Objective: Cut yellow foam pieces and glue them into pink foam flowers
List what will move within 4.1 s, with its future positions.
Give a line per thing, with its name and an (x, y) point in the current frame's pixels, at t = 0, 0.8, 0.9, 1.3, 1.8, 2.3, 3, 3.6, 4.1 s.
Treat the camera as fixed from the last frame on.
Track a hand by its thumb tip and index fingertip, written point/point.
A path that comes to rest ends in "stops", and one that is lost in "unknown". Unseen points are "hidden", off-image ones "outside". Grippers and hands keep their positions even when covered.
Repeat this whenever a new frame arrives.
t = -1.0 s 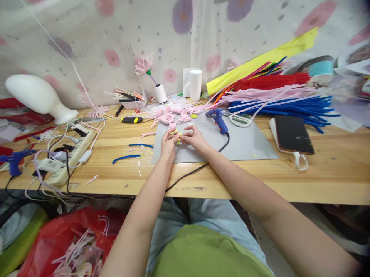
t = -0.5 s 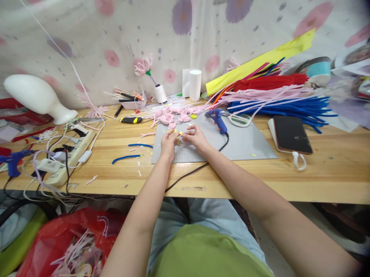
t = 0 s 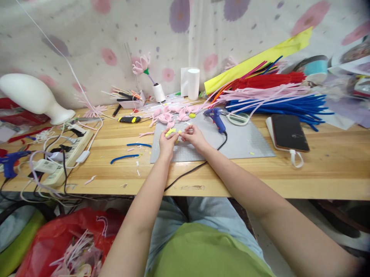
blue hot glue gun: (216, 116) (215, 115) (215, 114) (203, 122) (194, 131) (194, 130) (196, 128) (219, 114) (216, 116)
left hand: (180, 133)/(171, 128) (174, 133)/(164, 129) stops
right hand: (179, 134)/(187, 129) (207, 123)/(216, 117) (208, 121)/(214, 118) (198, 129)/(201, 132) (189, 137)/(190, 135) (189, 137)/(189, 136) (190, 134)/(191, 133) (214, 117)/(217, 121) (208, 121)/(213, 122)

